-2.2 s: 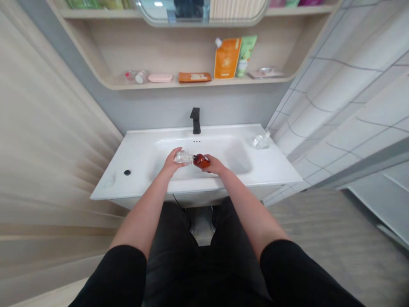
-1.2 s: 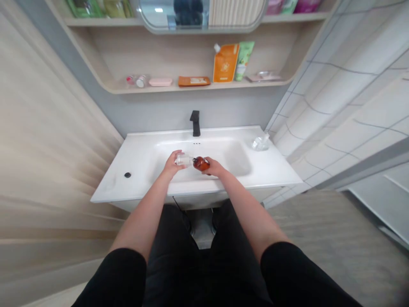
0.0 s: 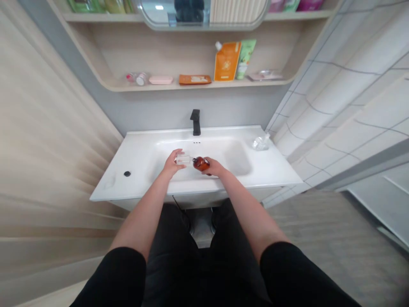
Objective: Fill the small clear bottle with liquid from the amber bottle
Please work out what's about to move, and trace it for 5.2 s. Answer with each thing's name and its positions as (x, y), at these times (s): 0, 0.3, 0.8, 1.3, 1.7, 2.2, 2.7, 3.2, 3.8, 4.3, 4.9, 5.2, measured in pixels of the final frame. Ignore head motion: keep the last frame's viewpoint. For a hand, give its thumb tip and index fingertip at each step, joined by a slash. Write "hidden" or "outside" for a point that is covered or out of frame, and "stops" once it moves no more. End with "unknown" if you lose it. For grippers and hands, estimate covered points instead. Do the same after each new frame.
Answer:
small clear square bottle: (183, 159) (183, 159) (184, 158) (183, 159) (184, 160) (184, 160) (184, 160) (184, 159) (184, 156) (184, 153) (186, 149) (186, 147)
left hand: (187, 166)/(182, 151) (187, 166)/(183, 151) (187, 166)/(183, 150) (187, 167)/(183, 150) (187, 167)/(183, 150) (187, 167)/(183, 150) (187, 167)/(183, 149) (187, 166)/(184, 147) (187, 163)/(185, 144) (187, 161)/(185, 141) (188, 158)/(188, 137) (189, 157)/(190, 135)

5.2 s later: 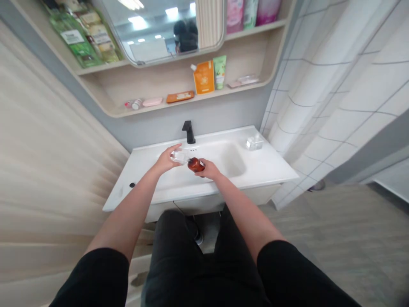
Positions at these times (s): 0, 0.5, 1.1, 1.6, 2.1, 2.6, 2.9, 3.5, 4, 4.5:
small clear square bottle: (179, 156) (182, 153) (186, 150) (191, 146) (195, 143) (199, 142) (199, 141) (200, 141) (199, 143) (179, 161)
amber bottle: (196, 165) (196, 163) (198, 161) (199, 160) (200, 158) (201, 158) (201, 157) (202, 158) (202, 159) (199, 162)
left hand: (182, 164)/(182, 145) (182, 160)/(186, 141) (183, 157)/(191, 137) (188, 153)/(198, 135) (191, 150)/(203, 133) (193, 149)/(207, 132) (193, 147)/(209, 132) (194, 147)/(210, 134) (192, 149)/(206, 133) (183, 167)/(172, 157)
right hand: (195, 175)/(196, 162) (195, 173)/(196, 160) (195, 171)/(197, 158) (195, 169)/(199, 156) (196, 167)/(200, 155) (197, 166)/(201, 153) (197, 165)/(202, 152) (197, 166)/(202, 153) (197, 166)/(201, 154) (195, 170)/(199, 158)

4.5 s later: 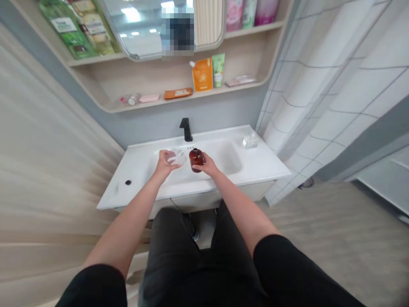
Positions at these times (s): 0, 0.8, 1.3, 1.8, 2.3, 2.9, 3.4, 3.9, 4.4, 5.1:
small clear square bottle: (176, 158) (173, 170) (176, 171) (180, 172) (191, 171) stops
amber bottle: (197, 159) (256, 153) (261, 154) stops
white pump cap: (114, 190) hidden hidden hidden hidden (106, 190) (166, 172) (172, 170) (180, 170) (181, 170)
left hand: (181, 165)/(170, 154) (178, 176)/(170, 167) (179, 178)/(172, 168) (183, 180)/(179, 167) (149, 176)/(148, 173) (118, 184)/(110, 185) (173, 172)/(172, 169) (177, 171)/(176, 167) (184, 171)/(182, 166) (185, 172)/(185, 163)
right hand: (192, 167)/(196, 155) (248, 156)/(259, 146) unknown

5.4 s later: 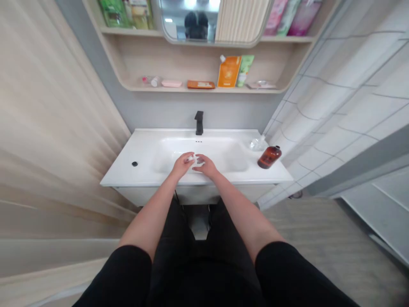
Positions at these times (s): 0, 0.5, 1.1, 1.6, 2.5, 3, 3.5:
small clear square bottle: (199, 163) (198, 163) (199, 162) (198, 163) (198, 162) (188, 156) hidden
white pump cap: (193, 158) (194, 159) (195, 159) (196, 159) (194, 156) (187, 151) hidden
left hand: (192, 161)/(195, 154) (192, 161)/(195, 157) (193, 161)/(196, 157) (192, 161)/(195, 157) (195, 161)/(191, 154) (189, 158)/(182, 149) unknown
right hand: (192, 169)/(195, 156) (193, 169)/(195, 156) (193, 169)/(195, 155) (192, 169)/(194, 155) (193, 168)/(195, 155) (195, 160)/(200, 150) (196, 161)/(197, 154)

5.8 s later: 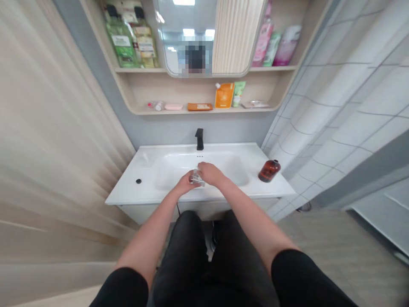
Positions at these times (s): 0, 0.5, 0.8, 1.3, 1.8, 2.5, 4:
right hand: (198, 171)/(198, 172) (198, 175)/(198, 172) (198, 177)/(197, 171) (198, 175)/(195, 172) (198, 186)/(199, 175) stops

